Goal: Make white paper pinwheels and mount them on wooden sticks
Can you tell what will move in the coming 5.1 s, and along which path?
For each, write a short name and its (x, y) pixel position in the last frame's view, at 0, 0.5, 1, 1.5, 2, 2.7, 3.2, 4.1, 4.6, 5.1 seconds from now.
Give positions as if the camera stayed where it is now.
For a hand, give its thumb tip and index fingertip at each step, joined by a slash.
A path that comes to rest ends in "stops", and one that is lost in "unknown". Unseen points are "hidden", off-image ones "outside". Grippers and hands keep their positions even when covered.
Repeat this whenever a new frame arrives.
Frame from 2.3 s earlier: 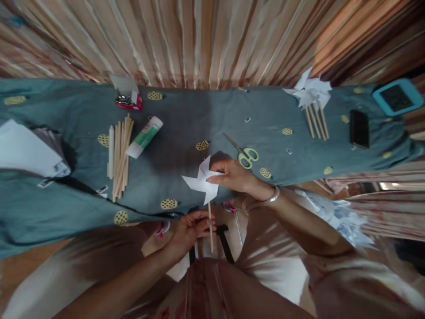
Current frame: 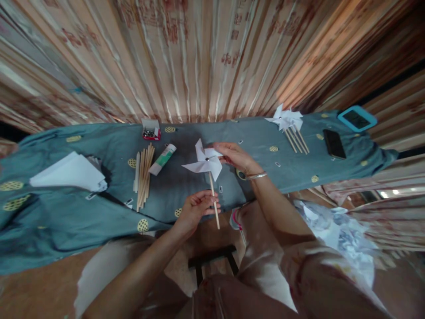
white paper pinwheel on a wooden stick: (207, 161) (210, 149) (203, 144) (197, 141) (197, 140) (205, 144) (209, 146) (204, 143) stops
left hand: (220, 198)/(218, 197) (221, 182)/(216, 182) (214, 175)/(210, 175) (210, 171)/(206, 171) (209, 171)/(206, 171) (214, 176)/(210, 175) (216, 177)/(211, 176) (212, 174)/(209, 173) stops
right hand: (209, 146)/(208, 152) (218, 134)/(215, 135) (214, 138)/(214, 143) (207, 146)/(210, 154) (206, 148)/(208, 158) (225, 132)/(223, 138) (220, 137)/(220, 144) (214, 142)/(216, 150) (211, 145)/(214, 153) (210, 146)/(212, 154)

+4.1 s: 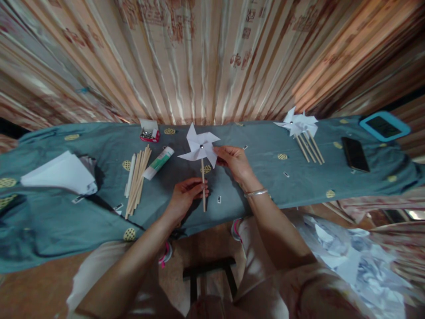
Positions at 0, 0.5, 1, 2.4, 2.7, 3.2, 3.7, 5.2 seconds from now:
white paper pinwheel on a wooden stick: (201, 148) (200, 148) (200, 147) (210, 152) (208, 150) (205, 149) (204, 148) (229, 157)
left hand: (209, 183)/(206, 181) (209, 183)/(206, 181) (210, 183)/(206, 181) (214, 189)/(211, 186) (213, 187)/(210, 185) (212, 186)/(208, 183) (211, 184)/(207, 182) (227, 194)/(221, 192)
right hand: (212, 148)/(215, 156) (208, 151)/(213, 159) (208, 152)/(210, 161) (222, 143)/(223, 153) (219, 145)/(222, 154) (216, 146)/(218, 157) (210, 150)/(214, 159) (240, 138)/(232, 149)

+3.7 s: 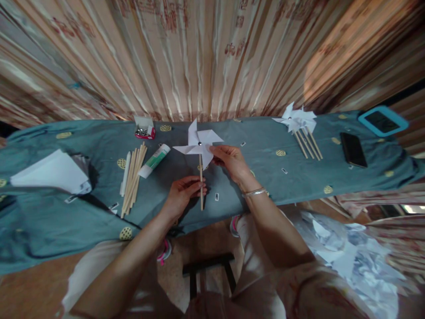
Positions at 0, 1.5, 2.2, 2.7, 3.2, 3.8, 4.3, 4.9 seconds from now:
white paper pinwheel on a wooden stick: (200, 145) (225, 154) (233, 159) (229, 156) (226, 154) (224, 151) (222, 150) (220, 148)
left hand: (208, 182)/(204, 180) (224, 192)/(218, 189) (228, 197)/(223, 193) (227, 194)/(221, 190) (225, 191)/(219, 188) (225, 189)/(218, 185) (224, 187)/(218, 184) (223, 185)/(216, 183)
right hand: (206, 147)/(210, 156) (236, 134)/(229, 145) (240, 143)/(240, 153) (236, 146)/(237, 154) (236, 146)/(237, 157) (231, 149)/(234, 158) (225, 151)/(229, 162) (237, 152)/(236, 164)

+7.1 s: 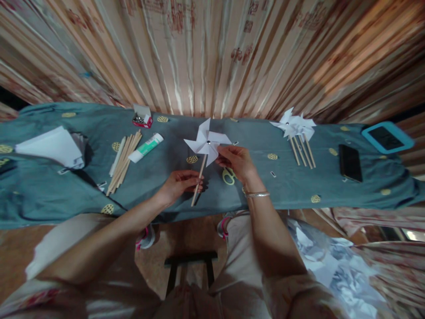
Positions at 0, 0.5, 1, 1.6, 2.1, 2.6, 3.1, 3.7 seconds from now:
white paper pinwheel on a wooden stick: (208, 144) (208, 144) (208, 145) (208, 144) (204, 140) (178, 125) (159, 119) (168, 120)
left hand: (206, 181)/(203, 178) (206, 181)/(203, 178) (206, 181)/(203, 178) (206, 179)/(203, 178) (205, 177)/(201, 175) (196, 164)/(194, 163) (188, 160)/(188, 157) (190, 165)/(192, 161)
right hand: (215, 146)/(219, 155) (211, 147)/(216, 156) (210, 147)/(216, 155) (208, 147)/(216, 155) (202, 152)/(204, 161) (191, 171)/(197, 174) (183, 180)/(192, 181) (189, 182)/(196, 182)

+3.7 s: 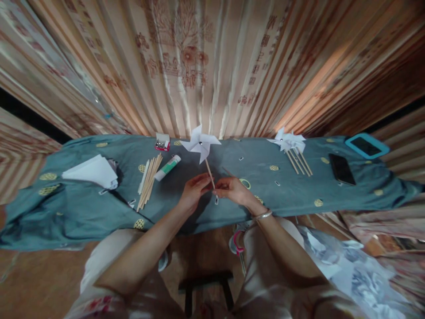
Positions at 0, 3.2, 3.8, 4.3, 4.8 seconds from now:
white paper pinwheel on a wooden stick: (201, 145) (292, 144) stops
right hand: (210, 193)/(215, 193) (216, 184)/(216, 187) stops

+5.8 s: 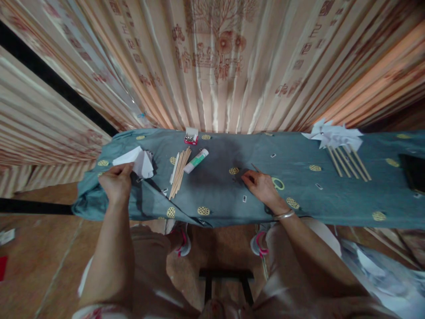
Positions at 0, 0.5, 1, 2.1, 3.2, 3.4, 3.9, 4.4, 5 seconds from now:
white square paper sheet: (130, 159) (218, 175) (240, 192) (232, 201) (230, 195) stops
left hand: (133, 166)/(132, 166) (217, 190)/(221, 192) (224, 184)/(224, 185) (226, 183)/(227, 178) (221, 201)/(222, 193) (221, 201)/(221, 192) (219, 200)/(220, 192) (219, 200)/(222, 196) (219, 200)/(221, 198)
right hand: (243, 177)/(242, 180) (247, 177)/(244, 178) (254, 173)/(248, 176) (245, 204)/(235, 203) (239, 194)/(239, 197) (240, 193)/(240, 197) (238, 192)/(240, 197) (237, 192)/(239, 197) (240, 194)/(230, 194)

